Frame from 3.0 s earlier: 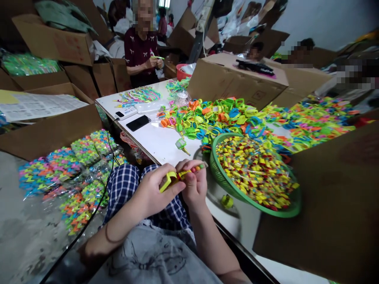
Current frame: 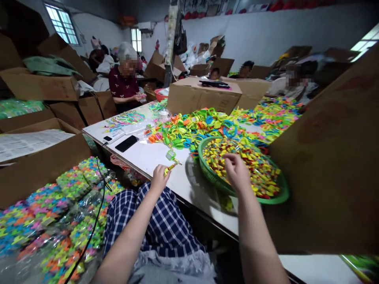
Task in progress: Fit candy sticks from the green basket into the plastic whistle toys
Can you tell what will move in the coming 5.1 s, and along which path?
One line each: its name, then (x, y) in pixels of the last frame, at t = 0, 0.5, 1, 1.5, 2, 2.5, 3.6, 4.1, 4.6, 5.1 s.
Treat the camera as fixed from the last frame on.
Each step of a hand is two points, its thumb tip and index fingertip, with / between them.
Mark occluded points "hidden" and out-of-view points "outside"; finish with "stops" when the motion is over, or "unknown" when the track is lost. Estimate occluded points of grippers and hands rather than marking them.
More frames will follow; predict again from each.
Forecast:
yellow plastic whistle toy: (166, 171) (168, 172) (163, 162) (168, 160) stops
yellow and red candy stick: (172, 166) (173, 167) (159, 157) stops
blue plastic whistle toy: hidden hidden hidden hidden hidden hidden hidden (200, 128) (152, 181) (160, 194)
left hand: (169, 169)/(169, 169) (167, 172)/(170, 172) (165, 161)/(163, 159) (162, 164)/(161, 159) (171, 177)/(174, 171) (166, 173)/(169, 171) (167, 172)/(171, 171) (166, 171)/(171, 171) (153, 166)/(163, 172) (165, 190)/(160, 175)
right hand: (224, 157)/(220, 156) (233, 172)/(233, 172) (234, 165)/(240, 167) (231, 159)/(232, 157) (208, 133)/(209, 135) (215, 141)/(212, 141) (202, 135)/(203, 133) (201, 129)/(205, 128) (162, 183)/(156, 179) (180, 170)/(175, 177)

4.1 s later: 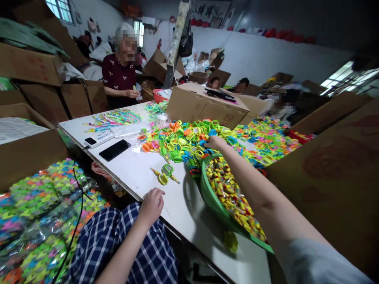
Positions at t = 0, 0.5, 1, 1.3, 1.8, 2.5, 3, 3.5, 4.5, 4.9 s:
blue plastic whistle toy: (203, 144) (145, 229) (157, 265) (157, 259) (154, 269) outside (152, 201) (160, 186) stops
yellow and red candy stick: hidden hidden (180, 246) (179, 246) (181, 253) outside (161, 192) (157, 175) stops
blue plastic whistle toy: hidden hidden hidden hidden hidden hidden hidden hidden (213, 134) (174, 228)
left hand: (161, 196)/(166, 196) (148, 206)/(159, 209) (168, 269)/(158, 221) (177, 270)/(164, 240) (179, 282)/(163, 250) outside (160, 200)/(155, 192) (159, 186)/(153, 176) (152, 192)/(154, 184) (176, 254)/(163, 204)
right hand: (204, 145)/(208, 145) (160, 237)/(151, 228) (199, 239)/(184, 239) (184, 250)/(182, 239) (190, 273)/(184, 245) outside (236, 206)/(234, 192) unknown

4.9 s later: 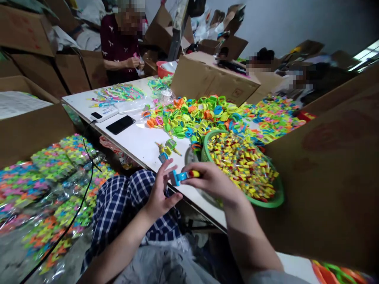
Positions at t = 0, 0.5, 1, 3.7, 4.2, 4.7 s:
blue plastic whistle toy: (179, 177) (158, 210) (169, 217) (181, 163) stops
yellow and red candy stick: (194, 174) (187, 212) (193, 218) (183, 171) stops
left hand: (181, 193)/(170, 162) (168, 204)/(161, 191) (182, 216)/(172, 203) unknown
right hand: (181, 182)/(181, 179) (184, 213)/(184, 201) (193, 202)/(184, 202) (179, 177)/(181, 173) stops

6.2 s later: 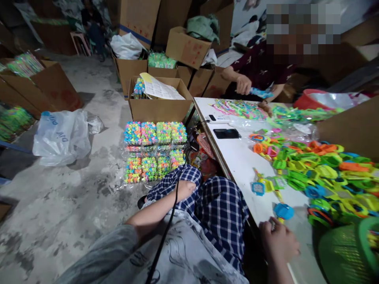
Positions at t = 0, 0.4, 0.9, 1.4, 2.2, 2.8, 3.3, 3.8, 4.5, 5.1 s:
blue plastic whistle toy: (284, 211) (285, 211) (285, 210) (285, 210) (279, 198) stops
yellow and red candy stick: (281, 222) (282, 222) (287, 222) (290, 224) (283, 215) stops
yellow and red candy stick: hidden hidden hidden hidden hidden hidden hidden outside outside (313, 222)
left hand: (195, 188)/(192, 191) (193, 186)/(194, 192) (193, 185)/(196, 190) (193, 184)/(193, 190) (191, 183)/(192, 188) (190, 183)/(191, 187) (191, 183)/(191, 188) (191, 182)/(192, 187) (191, 182)/(191, 187) (307, 217)/(291, 211)
right hand: (268, 220)/(272, 218) (270, 221)/(273, 219) (272, 221)/(279, 220) (273, 223)/(279, 219) (313, 196)/(315, 189) (375, 271)/outside outside outside outside (305, 226)/(299, 217)

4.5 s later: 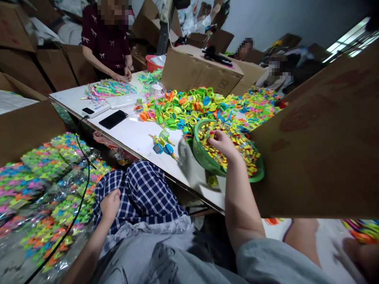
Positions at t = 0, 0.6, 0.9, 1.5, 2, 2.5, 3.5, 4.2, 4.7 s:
yellow and red candy stick: (212, 136) (168, 170) (168, 172) (173, 169) (174, 167) (168, 175) hidden (174, 174) (236, 139)
yellow candy stick with pale tip: hidden (161, 175) (161, 171) (156, 175) (153, 177) (154, 177) (151, 177) (167, 171) hidden
left hand: (115, 196)/(119, 198) (164, 169)/(162, 167) (163, 171)/(161, 169) (155, 168)/(158, 169) (151, 170)/(155, 173) (153, 167)/(159, 169) (163, 174)/(156, 179) (169, 174)/(162, 172) (170, 170)/(168, 170)
right hand: (209, 140)/(209, 138) (164, 180)/(164, 171) (166, 180)/(164, 175) (171, 176)/(168, 171) (172, 169)/(164, 171) (166, 178)/(160, 180) (162, 185)/(148, 187) (166, 175)/(162, 170) (227, 139)/(226, 136)

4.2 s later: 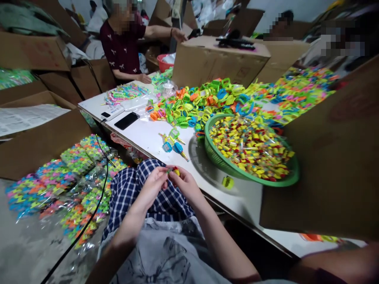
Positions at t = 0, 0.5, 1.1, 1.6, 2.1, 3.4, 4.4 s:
yellow and red candy stick: (176, 172) (252, 134) hidden hidden (161, 170) (170, 179) (170, 181)
green plastic whistle toy: hidden hidden hidden (179, 133) (149, 172) (156, 184) (157, 186)
left hand: (170, 172)/(166, 170) (175, 168)/(175, 169) (167, 170)/(171, 172) (159, 163)/(162, 159) (153, 170)/(153, 167) (169, 184)/(164, 182) (168, 185)/(163, 178)
right hand: (168, 172)/(166, 168) (240, 134)/(240, 131) unknown

